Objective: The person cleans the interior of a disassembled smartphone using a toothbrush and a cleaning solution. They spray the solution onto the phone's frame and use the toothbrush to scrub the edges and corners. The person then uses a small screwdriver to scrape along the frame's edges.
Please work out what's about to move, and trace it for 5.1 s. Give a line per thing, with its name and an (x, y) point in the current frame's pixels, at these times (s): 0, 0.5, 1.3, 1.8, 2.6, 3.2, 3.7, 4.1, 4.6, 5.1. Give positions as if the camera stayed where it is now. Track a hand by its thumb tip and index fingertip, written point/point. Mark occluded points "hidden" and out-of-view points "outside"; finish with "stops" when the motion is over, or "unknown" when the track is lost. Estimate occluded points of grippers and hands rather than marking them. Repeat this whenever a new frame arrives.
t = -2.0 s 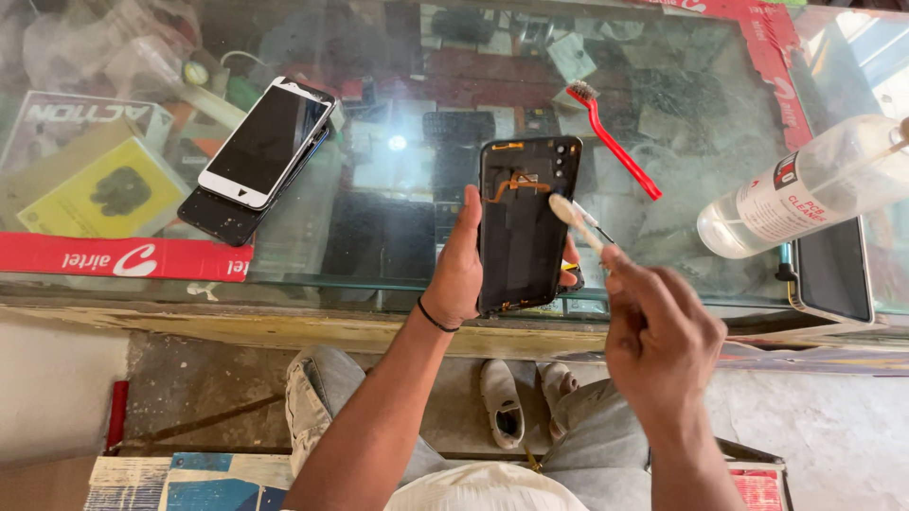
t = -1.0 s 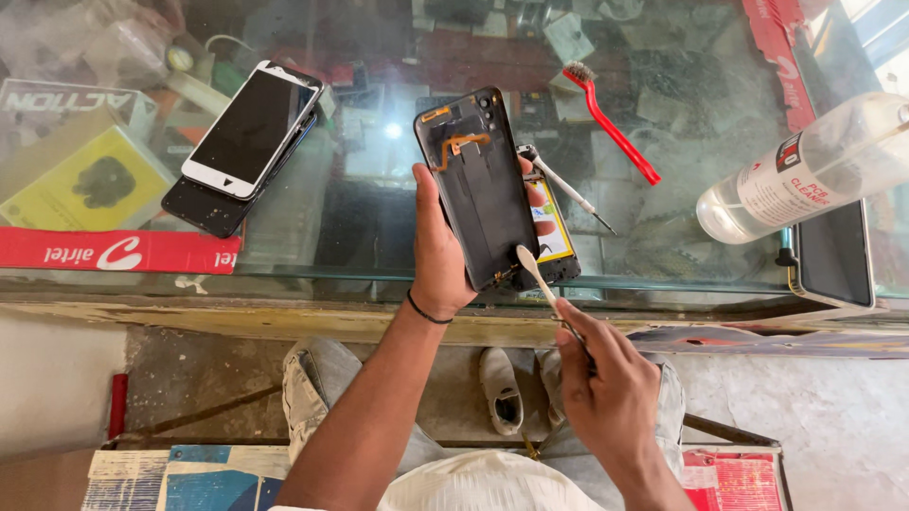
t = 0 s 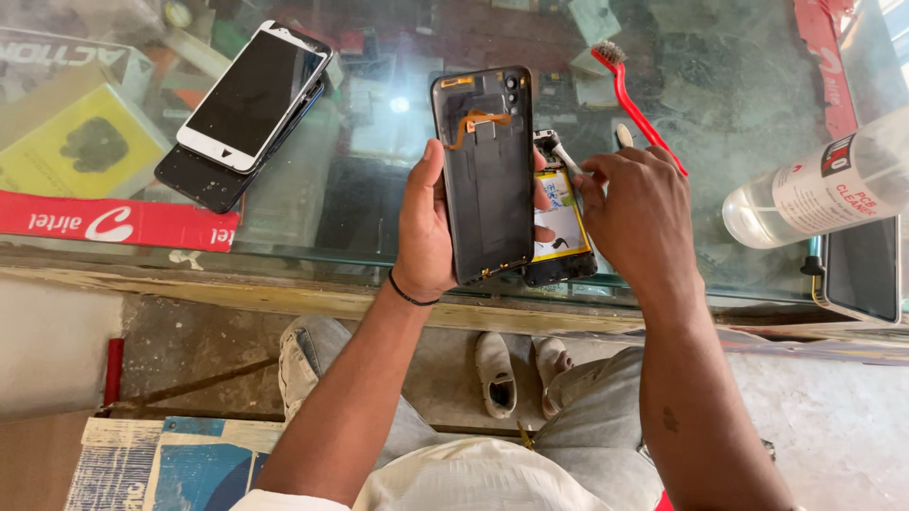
black phone back cover: (486, 173) (484, 180) (485, 179) (491, 185) (501, 193) (506, 195) (503, 191) (489, 189) (488, 168) (474, 165)
small white screwdriver: (574, 168) (669, 274) (533, 238) (533, 231) (534, 216) (542, 214) (551, 215) (539, 236) (487, 312) (472, 304)
left hand: (424, 139)/(524, 151) (423, 151)/(522, 153) (434, 163)/(526, 161) (441, 165)/(525, 170) (462, 177)/(519, 158) (467, 178)/(513, 143) (461, 172)/(524, 163) (440, 163)/(527, 175) (423, 132)/(521, 139) (412, 134)/(507, 134)
right hand: (582, 177)/(586, 170) (671, 262)/(684, 266) (543, 259)/(547, 242) (544, 258)/(547, 238) (544, 244)/(548, 223) (548, 239)/(552, 213) (545, 241)/(550, 215) (535, 265)/(537, 240) (484, 331)/(489, 301) (475, 324)/(474, 293)

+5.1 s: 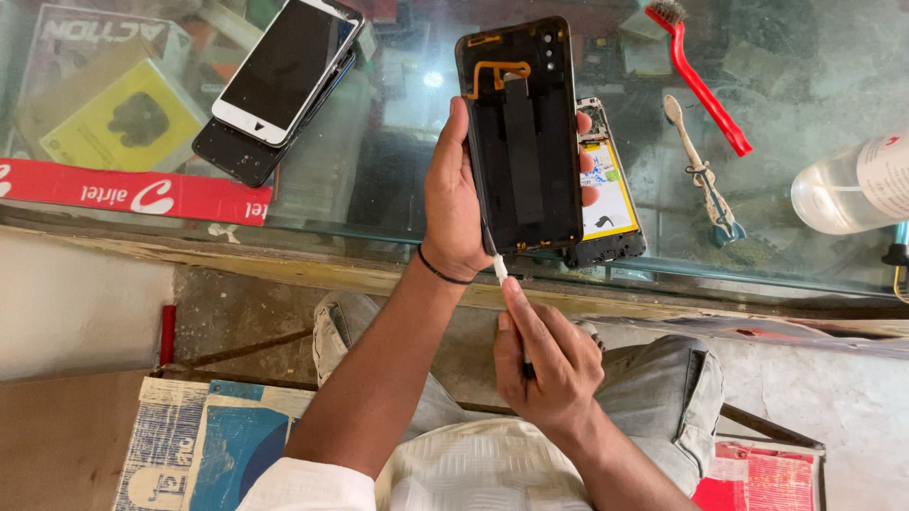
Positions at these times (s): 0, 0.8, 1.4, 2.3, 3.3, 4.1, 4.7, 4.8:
black phone back cover: (521, 136) (515, 136) (516, 135) (517, 135) (516, 134) (569, 151) (546, 140) (548, 142)
small white screwdriver: (508, 291) (505, 294) (506, 292) (504, 291) (504, 297) (537, 305) (523, 296) (526, 292)
left hand: (455, 99)/(561, 101) (446, 100)/(551, 102) (450, 97)/(551, 102) (451, 96)/(553, 101) (457, 108)/(553, 96) (505, 100)/(613, 95) (480, 103)/(578, 102) (486, 103)/(583, 106)
right hand: (511, 308)/(512, 277) (510, 312)/(510, 278) (509, 313)/(509, 278) (511, 316)/(508, 278) (511, 321)/(509, 284) (535, 325)/(537, 287) (527, 316)/(528, 280) (530, 310)/(530, 275)

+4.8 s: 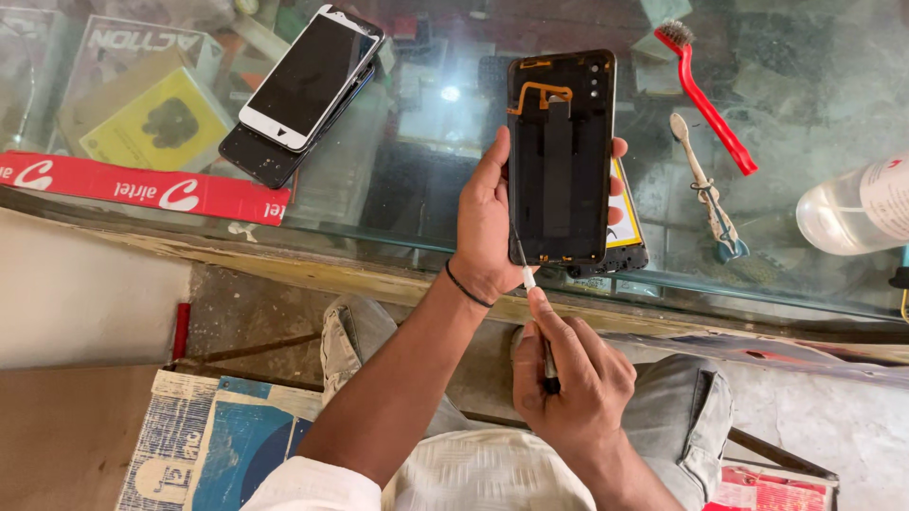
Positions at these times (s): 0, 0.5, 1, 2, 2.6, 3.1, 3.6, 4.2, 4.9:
small white screwdriver: (535, 305) (530, 297) (533, 310) (527, 289) (531, 307) (530, 325) (533, 328) (529, 326) (519, 319)
right hand: (539, 323)/(540, 288) (535, 320)/(536, 283) (535, 326)/(537, 289) (533, 318)/(531, 275) (534, 334)/(534, 293) (530, 340)/(531, 297) (543, 359)/(539, 315) (534, 351)/(532, 307) (518, 347)/(525, 298)

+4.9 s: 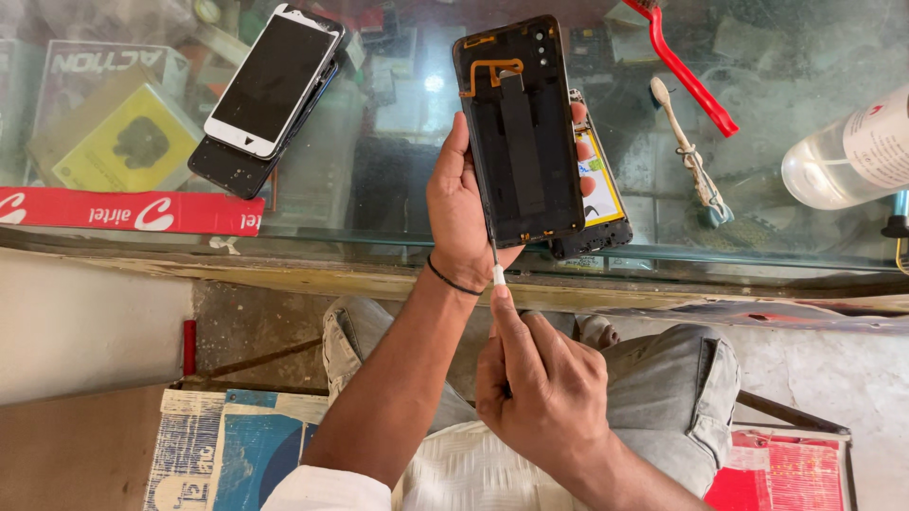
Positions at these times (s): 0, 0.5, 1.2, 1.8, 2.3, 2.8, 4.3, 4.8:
small white screwdriver: (503, 305) (507, 309) (512, 302) (511, 306) (515, 310) (512, 295) (511, 310) (524, 305)
right hand: (505, 333)/(506, 283) (510, 334)/(508, 285) (518, 325)/(511, 280) (520, 333)/(510, 283) (521, 337)/(513, 290) (519, 322)/(511, 274) (515, 339)/(512, 289) (530, 328)/(521, 284)

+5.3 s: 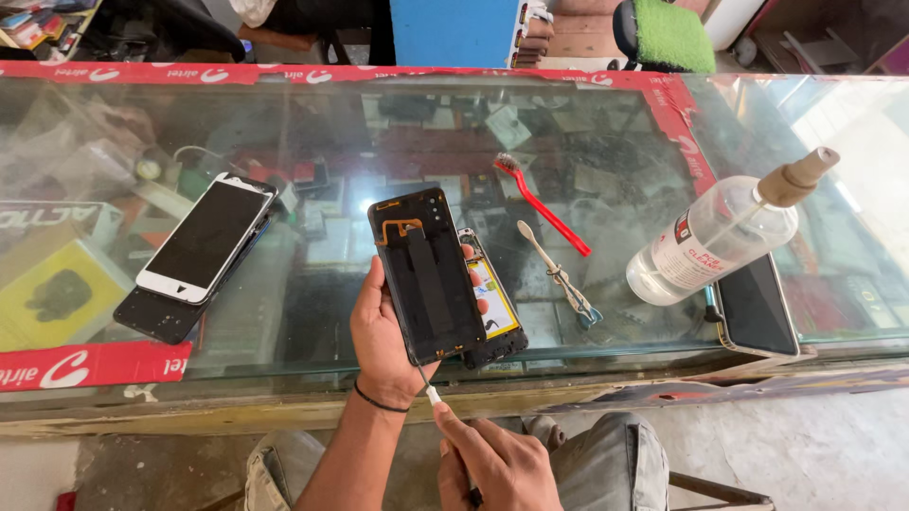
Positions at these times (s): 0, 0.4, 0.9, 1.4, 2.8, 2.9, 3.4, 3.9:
black phone back cover: (428, 275) (434, 273) (448, 231) stops
small white screwdriver: (447, 423) (452, 418) (449, 348) (449, 349) (447, 340) (443, 334) (449, 347) (459, 370)
left hand: (374, 255)/(443, 232) (376, 252)/(449, 229) (399, 215)/(469, 200) (398, 213)/(468, 204) (402, 216)/(471, 208) (402, 215)/(473, 210) (400, 214)/(469, 206) (395, 214)/(462, 203)
right hand: (453, 445)/(440, 405) (461, 441)/(448, 401) (455, 372)/(446, 335) (457, 370)/(447, 336) (454, 365)/(442, 327) (455, 361)/(441, 324) (457, 369)/(446, 333) (472, 397)/(458, 355)

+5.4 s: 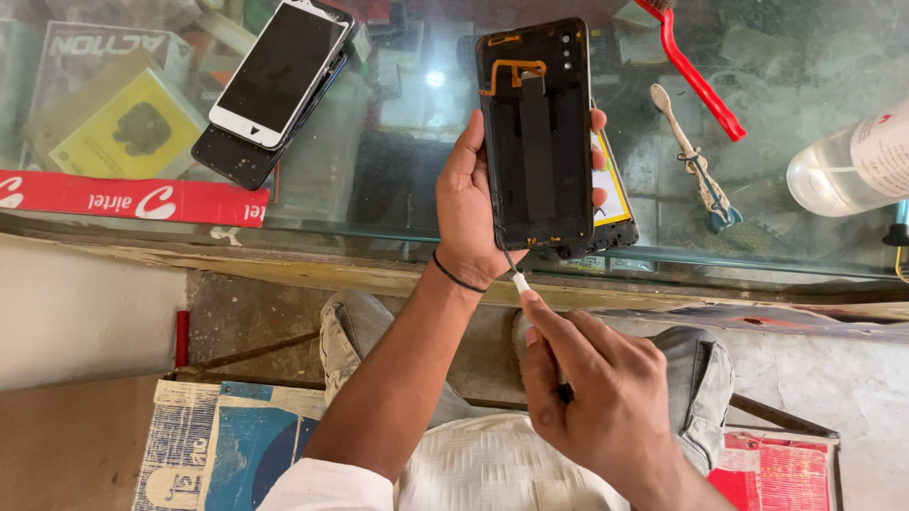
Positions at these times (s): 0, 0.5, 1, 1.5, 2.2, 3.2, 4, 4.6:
small white screwdriver: (535, 312) (529, 298) (531, 284) (535, 303) (559, 305) (533, 310) (530, 292) (536, 290)
right hand: (534, 331)/(526, 290) (531, 320)/(526, 279) (539, 318)/(531, 276) (538, 321)/(533, 281) (568, 324)/(552, 287) (535, 329)/(525, 283) (538, 311)/(531, 273) (536, 304)/(529, 266)

